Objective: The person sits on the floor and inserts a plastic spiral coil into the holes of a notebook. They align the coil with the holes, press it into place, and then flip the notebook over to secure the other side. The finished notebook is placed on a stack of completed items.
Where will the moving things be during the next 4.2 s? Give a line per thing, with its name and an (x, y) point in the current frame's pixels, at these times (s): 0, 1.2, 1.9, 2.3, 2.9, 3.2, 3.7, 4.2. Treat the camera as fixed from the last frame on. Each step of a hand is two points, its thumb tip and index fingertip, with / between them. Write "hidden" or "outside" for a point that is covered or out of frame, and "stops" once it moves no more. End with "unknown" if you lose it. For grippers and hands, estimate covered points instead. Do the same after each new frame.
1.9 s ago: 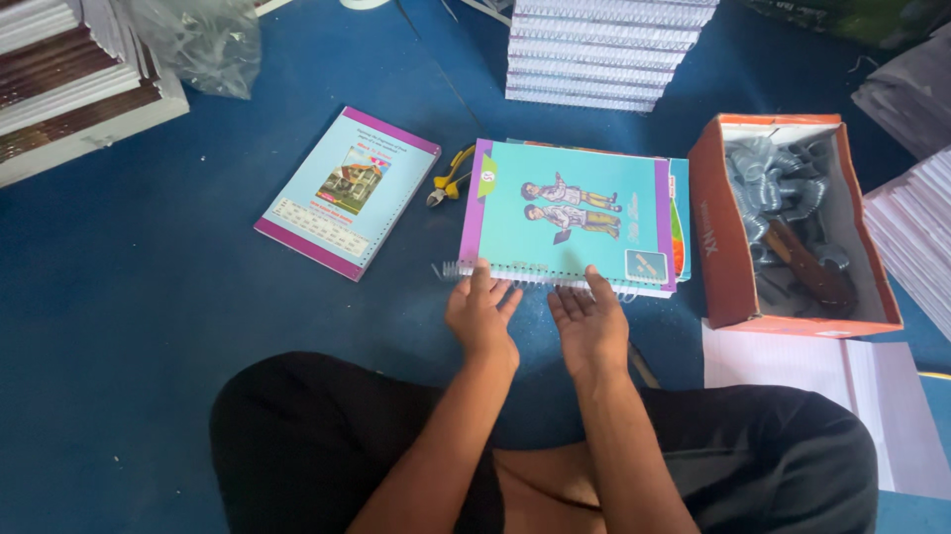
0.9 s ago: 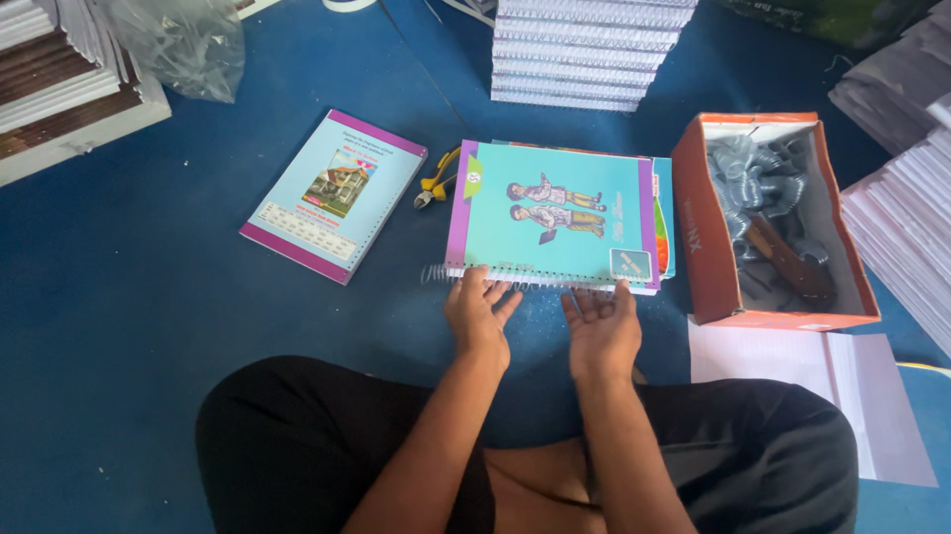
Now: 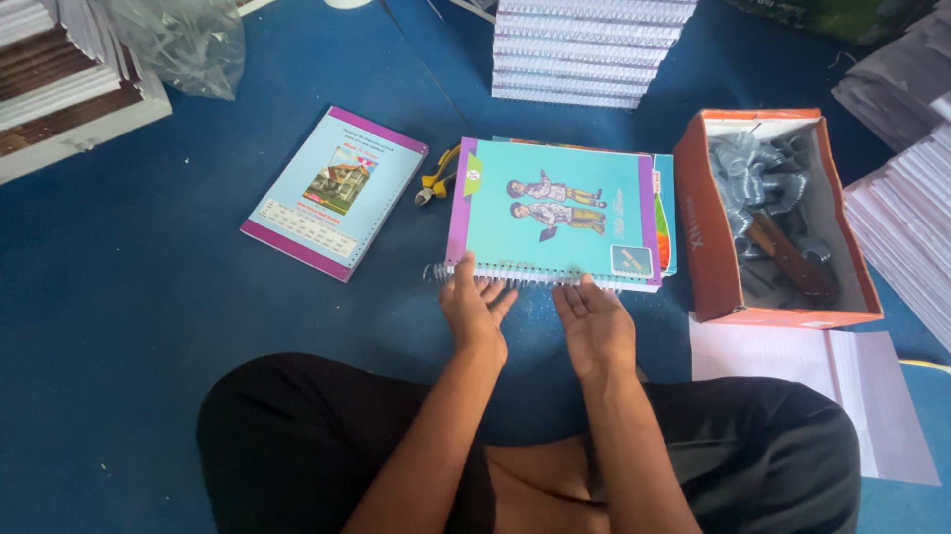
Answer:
left hand: (468, 258)/(474, 270) (525, 271)/(515, 269) (471, 259)/(484, 275) (471, 257)/(475, 282) (491, 264)/(500, 265) (504, 261)/(504, 277) (477, 262)/(482, 269) (485, 261)/(484, 277)
right hand: (592, 274)/(581, 268) (576, 268)/(566, 270) (566, 274)/(568, 274) (552, 280)/(558, 264) (559, 271)/(555, 280) (641, 286)/(619, 277) (643, 278)/(621, 271) (575, 280)/(563, 270)

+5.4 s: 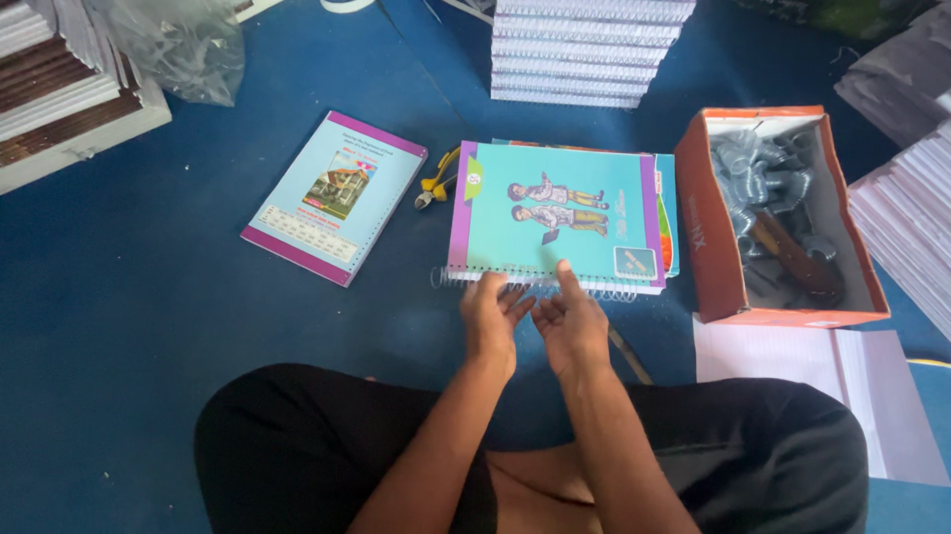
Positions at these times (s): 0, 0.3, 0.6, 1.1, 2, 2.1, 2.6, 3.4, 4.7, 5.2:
left hand: (500, 267)/(505, 263) (502, 261)/(508, 280) (490, 263)/(493, 266) (477, 265)/(483, 260) (485, 267)/(491, 264) (490, 271)/(495, 266) (480, 262)/(482, 262) (489, 264)/(490, 271) (508, 267)/(511, 273) (498, 265)/(499, 275)
right hand: (567, 271)/(557, 283) (580, 270)/(570, 278) (592, 266)/(585, 258) (593, 275)/(587, 262) (644, 270)/(615, 276) (648, 267)/(623, 268) (637, 274)/(612, 274) (613, 271)/(595, 262) (595, 267)/(580, 273) (606, 271)/(587, 272)

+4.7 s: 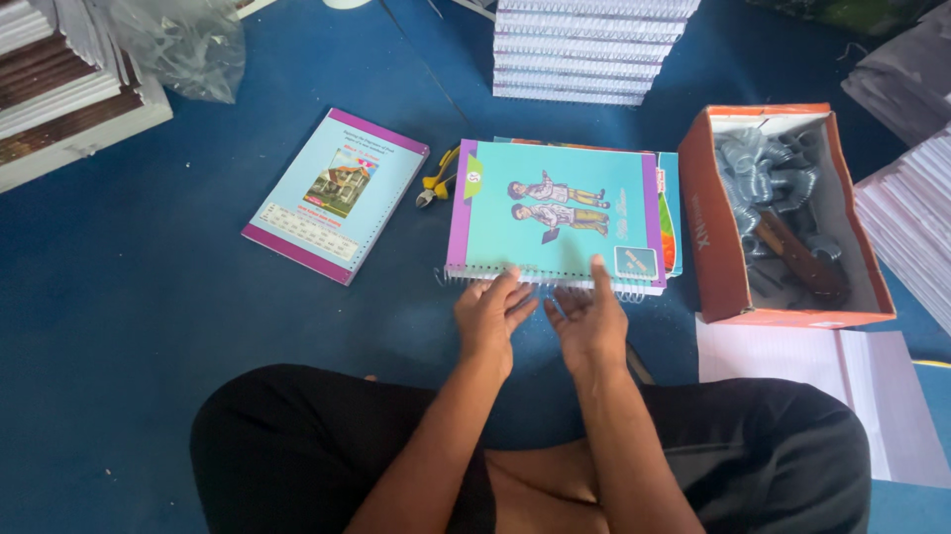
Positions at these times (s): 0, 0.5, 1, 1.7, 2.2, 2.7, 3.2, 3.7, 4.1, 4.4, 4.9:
teal and purple notebook: (556, 214) (558, 214) (559, 219) (558, 216) (561, 221) (560, 226) stops
clear plastic spiral coil: (541, 280) (544, 282) (547, 286) (547, 283) (549, 290) (549, 293) (552, 293) stops
left hand: (512, 267)/(515, 273) (502, 265)/(503, 274) (486, 263)/(486, 282) (479, 265)/(481, 264) (482, 270)/(489, 279) (486, 270)/(494, 290) (487, 273)/(498, 289) (492, 286)/(503, 288) (518, 289)/(518, 290) (530, 286)/(528, 299) (503, 282)/(505, 298)
right hand: (599, 268)/(584, 273) (611, 272)/(591, 273) (589, 279)/(580, 274) (596, 272)/(588, 283) (661, 292)/(637, 281) (629, 292)/(617, 284) (612, 291)/(596, 290) (593, 287)/(584, 300) (605, 290)/(595, 304) (654, 297)/(625, 293) (611, 296)/(599, 298)

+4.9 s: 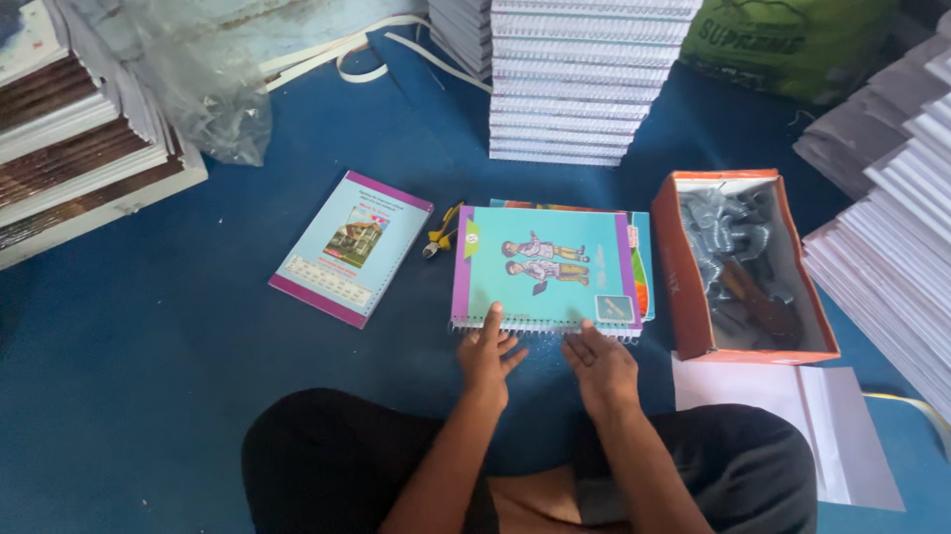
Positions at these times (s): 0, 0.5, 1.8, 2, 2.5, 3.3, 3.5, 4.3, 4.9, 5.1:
teal and purple notebook: (545, 268) (545, 269) (543, 267) (543, 267) (544, 269) (549, 269) (557, 262) (576, 315) (577, 324) (581, 325)
clear plastic spiral coil: (542, 328) (541, 328) (540, 328) (540, 330) (543, 329) (552, 327) (560, 304) (581, 285) (581, 297) (585, 297)
left hand: (497, 313)/(499, 326) (476, 314)/(485, 316) (488, 325)/(495, 316) (493, 318)/(499, 321) (489, 311)/(497, 321) (460, 305)/(456, 287) (455, 298)/(468, 276) (484, 298)/(479, 276) (499, 307)/(485, 278) (502, 308)/(491, 279)
right hand: (591, 323)/(582, 325) (580, 322)/(575, 332) (637, 321)/(613, 328) (629, 319)/(615, 332) (613, 328)/(603, 324) (629, 347)/(668, 303) (642, 319)/(653, 288) (675, 314)/(686, 292) (660, 334)/(668, 298) (663, 329)/(680, 291)

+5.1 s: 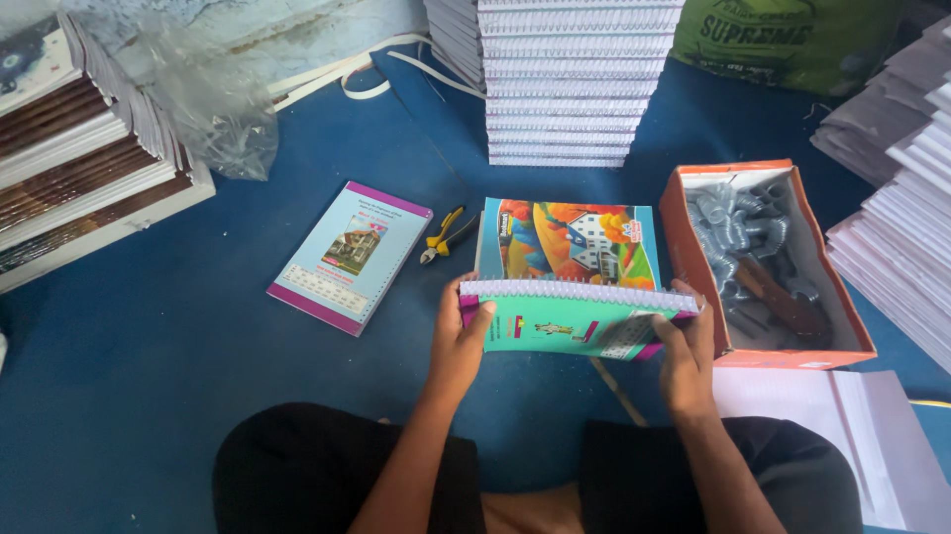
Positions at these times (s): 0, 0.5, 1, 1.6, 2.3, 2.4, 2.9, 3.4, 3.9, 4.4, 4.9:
teal and purple notebook: (574, 320) (569, 313) (568, 317) (565, 314) (563, 316) (562, 316) (563, 329) (565, 318) (564, 320) (573, 325) (596, 317)
clear plastic spiral coil: (576, 292) (573, 279) (571, 283) (567, 282) (566, 288) (565, 288) (565, 295) (568, 285) (567, 287) (577, 298) (608, 277)
left hand: (491, 304)/(480, 276) (489, 302)/(473, 268) (550, 317)/(558, 285) (677, 310)/(688, 289) (670, 313)/(681, 295) (672, 309)/(680, 295) (677, 320)/(681, 308) (672, 314)/(678, 287) (669, 312)/(667, 286) (566, 309)/(571, 283) (599, 304)/(590, 277)
right hand: (661, 323)/(677, 284) (655, 317)/(669, 279) (669, 320)/(670, 298) (688, 316)/(684, 305) (683, 309)/(666, 307) (684, 310)/(667, 305) (694, 298)/(678, 294) (699, 301)/(683, 297) (685, 301)/(680, 288) (665, 342)/(677, 316) (651, 335)/(618, 327)

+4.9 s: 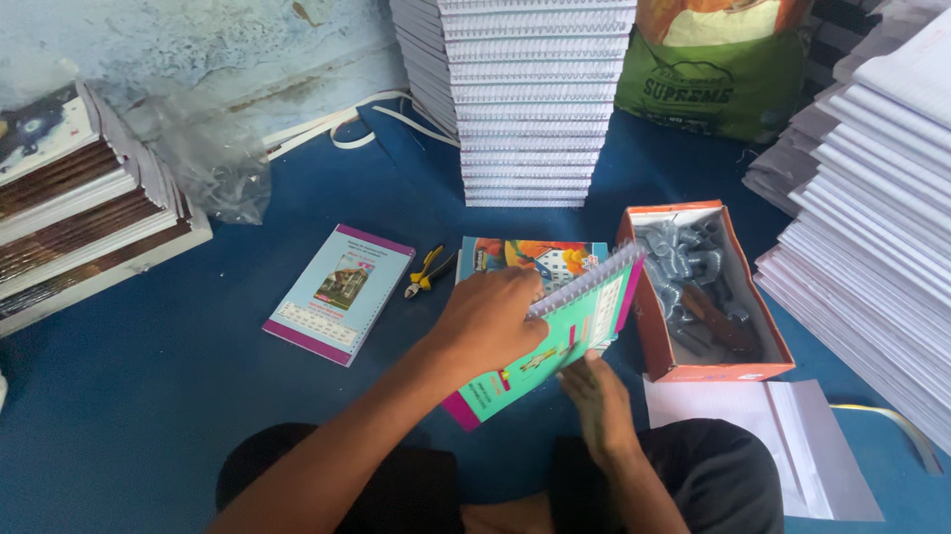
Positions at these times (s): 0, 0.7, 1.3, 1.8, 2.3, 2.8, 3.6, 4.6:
teal and purple notebook: (544, 335) (546, 350) (529, 347) (528, 350) (524, 348) (532, 345) (518, 336) (517, 337)
clear plastic spiral coil: (553, 300) (547, 343) (532, 329) (531, 331) (527, 321) (534, 320) (521, 316) (519, 314)
left hand: (538, 321)/(531, 299) (522, 312)/(545, 305) (517, 337)/(523, 322) (486, 342)/(494, 310) (450, 341)/(447, 324) (476, 323)/(474, 280) (615, 328)/(620, 309) (612, 327)/(615, 317)
right hand: (595, 351)/(571, 346) (552, 340)/(527, 347) (604, 362)/(611, 320) (599, 362)/(603, 332) (606, 340)/(606, 325) (607, 346)/(606, 330) (630, 327)/(620, 322) (627, 320)/(615, 315)

